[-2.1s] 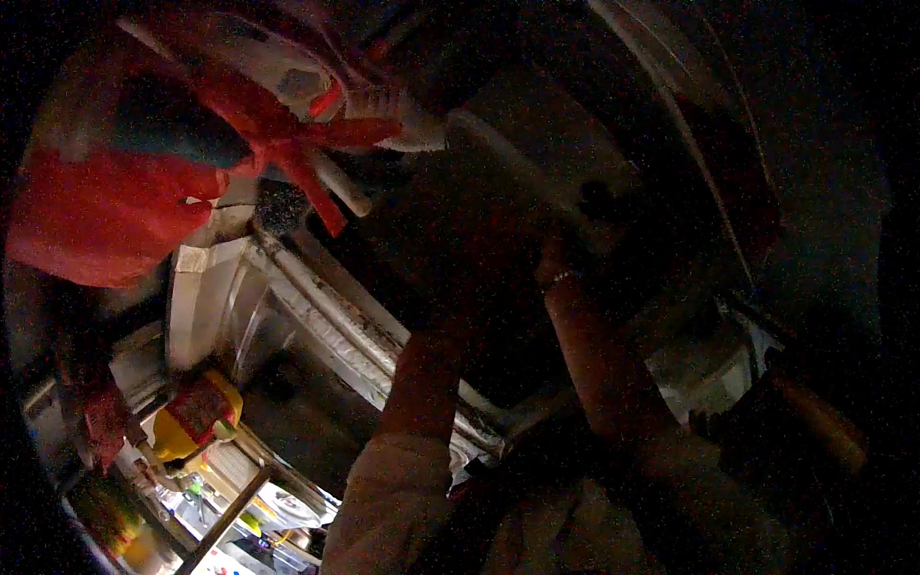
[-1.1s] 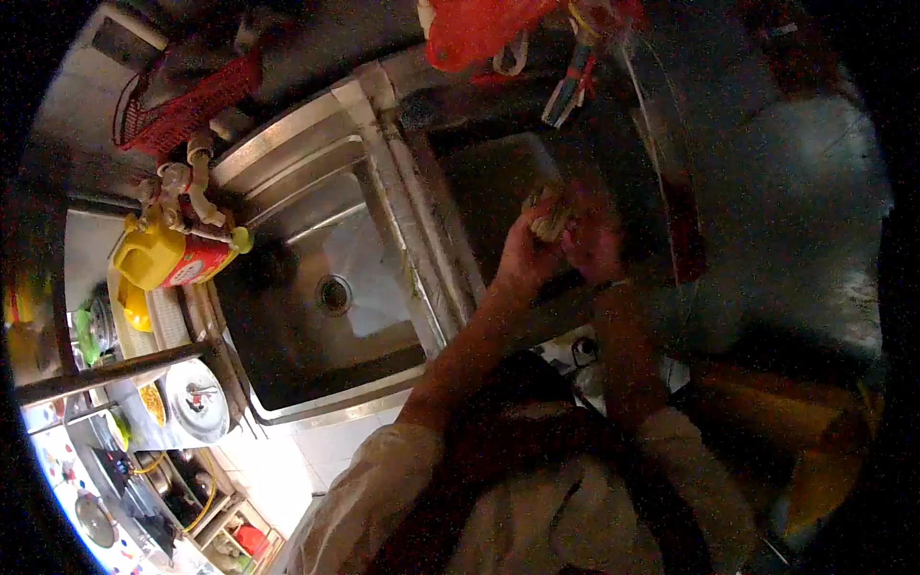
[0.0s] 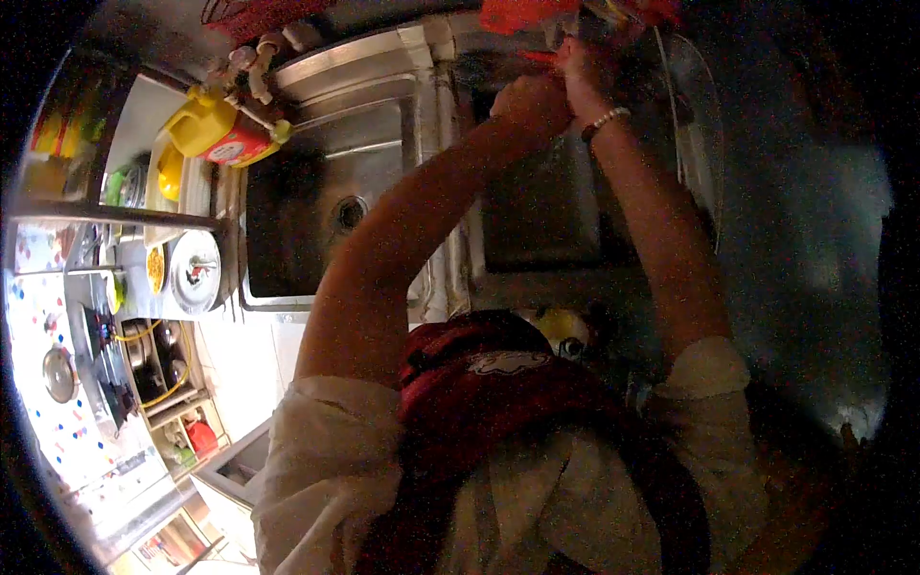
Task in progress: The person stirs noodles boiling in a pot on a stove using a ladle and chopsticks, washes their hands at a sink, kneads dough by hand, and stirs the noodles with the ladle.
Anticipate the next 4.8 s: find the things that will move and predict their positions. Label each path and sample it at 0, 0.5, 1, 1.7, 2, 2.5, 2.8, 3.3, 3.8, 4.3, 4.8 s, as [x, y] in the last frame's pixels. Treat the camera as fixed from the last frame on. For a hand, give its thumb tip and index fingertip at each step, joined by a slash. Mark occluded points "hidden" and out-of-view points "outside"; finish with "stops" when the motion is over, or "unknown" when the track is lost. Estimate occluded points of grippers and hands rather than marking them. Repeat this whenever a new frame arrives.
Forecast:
beige dish cloth: hidden hidden hidden [334, 261] [336, 249] [284, 246] [279, 307] [217, 364] [199, 418] [165, 403] [150, 368]
left hand: [564, 112]/[554, 106] [512, 127]/[504, 133] [399, 189]/[391, 174] [257, 240]/[275, 238] [318, 204]/[319, 199] [255, 231]/[275, 216] [236, 270]/[258, 255] [188, 348]/[191, 331] [183, 418]/[180, 399] [151, 402]/[155, 388] [122, 382]/[120, 365]
right hand: [552, 41]/[551, 49] [538, 56]/[538, 70] [430, 101]/[442, 116] [367, 205]/[349, 214] [327, 218]/[310, 222] [230, 246]/[240, 208] [232, 243]/[214, 233] [175, 323]/[168, 322] [156, 396]/[156, 409] [146, 397]/[152, 392] [141, 362]/[141, 373]

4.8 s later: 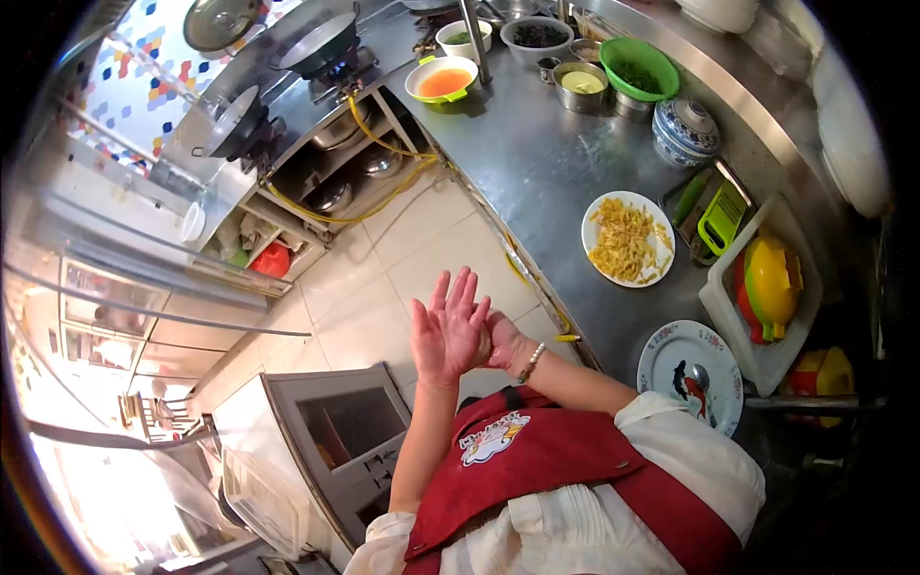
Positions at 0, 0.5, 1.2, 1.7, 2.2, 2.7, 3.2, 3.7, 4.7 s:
beige dish cloth: [484, 342] [430, 216] [471, 125] [487, 125] [496, 119] [496, 105] [500, 102] [500, 102] hidden
left hand: [412, 296]/[449, 270] [414, 204]/[433, 198] [446, 111]/[460, 113] [349, 179]/[357, 185] [348, 166]/[352, 171] [347, 165]/[350, 170] [306, 90]/[328, 90] [289, 126]/[300, 127] [314, 116]/[321, 118]
right hand: [468, 300]/[441, 304] [436, 188]/[439, 184] [461, 136]/[476, 116] [477, 129]/[481, 110] [487, 133]/[487, 120] [496, 101]/[504, 96] [307, 92]/[305, 83] [431, 12]/[437, 19] [425, 7]/[429, 9]

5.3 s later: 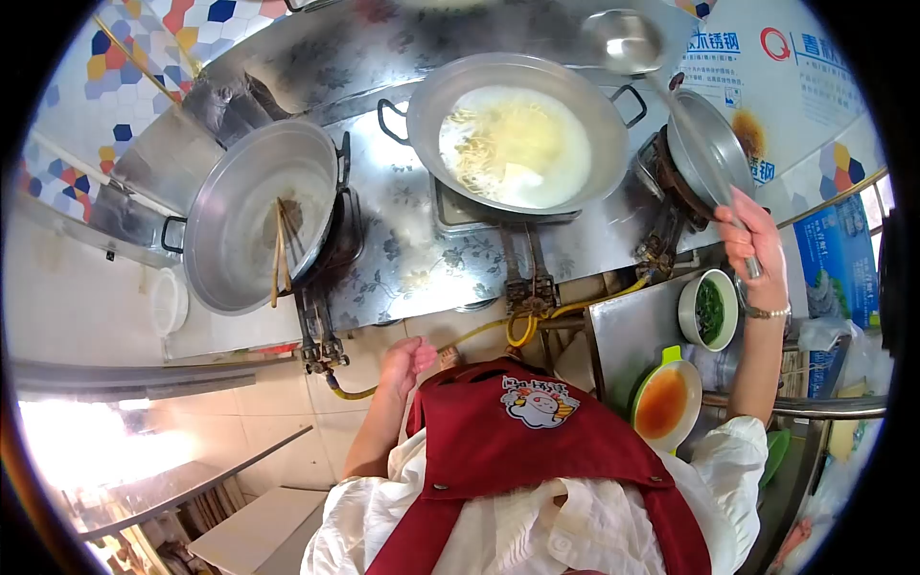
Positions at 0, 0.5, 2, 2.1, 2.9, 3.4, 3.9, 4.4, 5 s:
long-handled steel ladle: [684, 126] [544, 149] [602, 199] [592, 199] [543, 153] [582, 191] [591, 203] [746, 190] [690, 144]
left hand: [417, 339]/[425, 340] [388, 358]/[398, 356] [399, 355]/[407, 355] [402, 353]/[410, 353] [399, 358]/[407, 357] [399, 364]/[408, 362] [405, 356]/[412, 357] [422, 349]/[428, 349] [410, 368]/[416, 367]
right hand: [738, 201]/[725, 187] [593, 196]/[576, 183] [692, 270]/[667, 235] [681, 271]/[654, 237] [602, 201]/[601, 205] [663, 254]/[636, 225] [681, 252]/[673, 256] [753, 273]/[758, 245] [728, 240]/[729, 204]

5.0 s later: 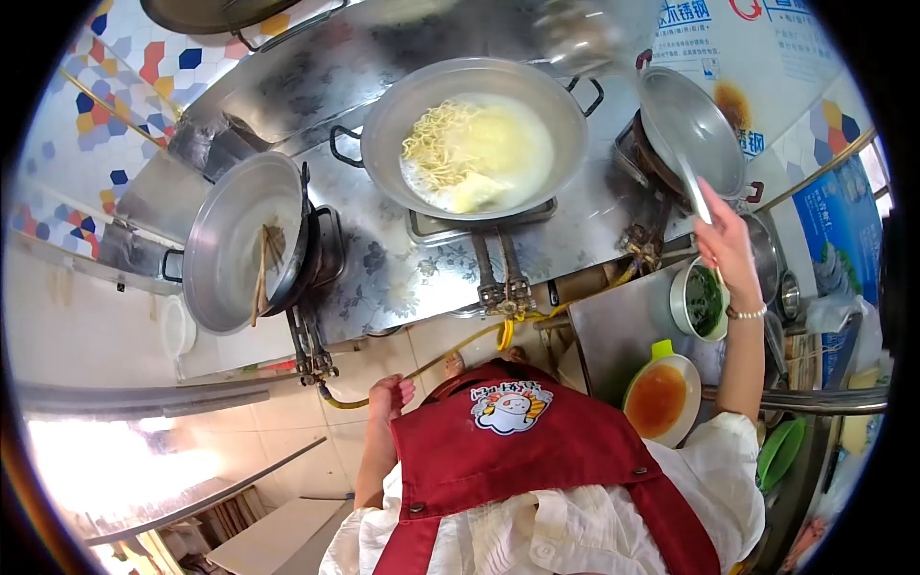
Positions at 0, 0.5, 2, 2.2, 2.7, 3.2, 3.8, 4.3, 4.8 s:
long-handled steel ladle: [654, 122] [538, 124] [528, 181] [500, 204] [485, 138] [544, 142] [528, 201] [504, 115] [540, 168]
left hand: [394, 376]/[402, 375] [386, 390]/[391, 390] [375, 367]/[382, 366] [378, 360]/[385, 360] [376, 370]/[385, 369] [381, 372]/[389, 370] [379, 369]/[387, 368] [382, 364]/[390, 364] [384, 371]/[389, 374]
right hand: [696, 222]/[696, 181] [623, 170]/[596, 134] [611, 262]/[596, 212] [577, 280]/[561, 237] [543, 225]/[543, 182] [620, 213]/[603, 167] [612, 264]/[591, 238] [588, 213]/[576, 154] [576, 230]/[562, 207]

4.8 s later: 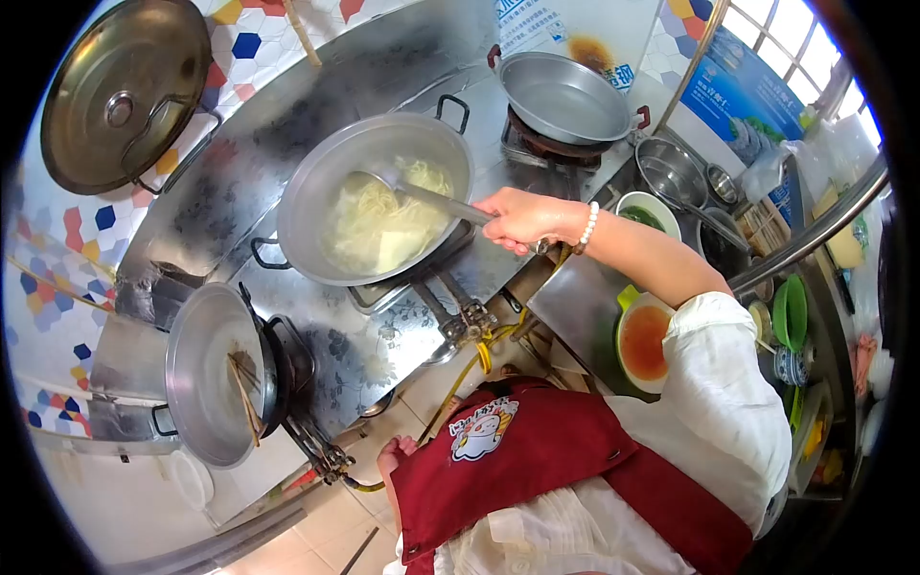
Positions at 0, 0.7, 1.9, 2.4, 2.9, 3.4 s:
long-handled steel ladle: [436, 200] [417, 178] [433, 186] [396, 210] [427, 250] [412, 204]
right hand: [489, 236]/[471, 223] [483, 221]/[465, 191] [532, 243]/[506, 206] [484, 244]/[448, 210] [511, 271]/[485, 261] [524, 302]/[498, 244]

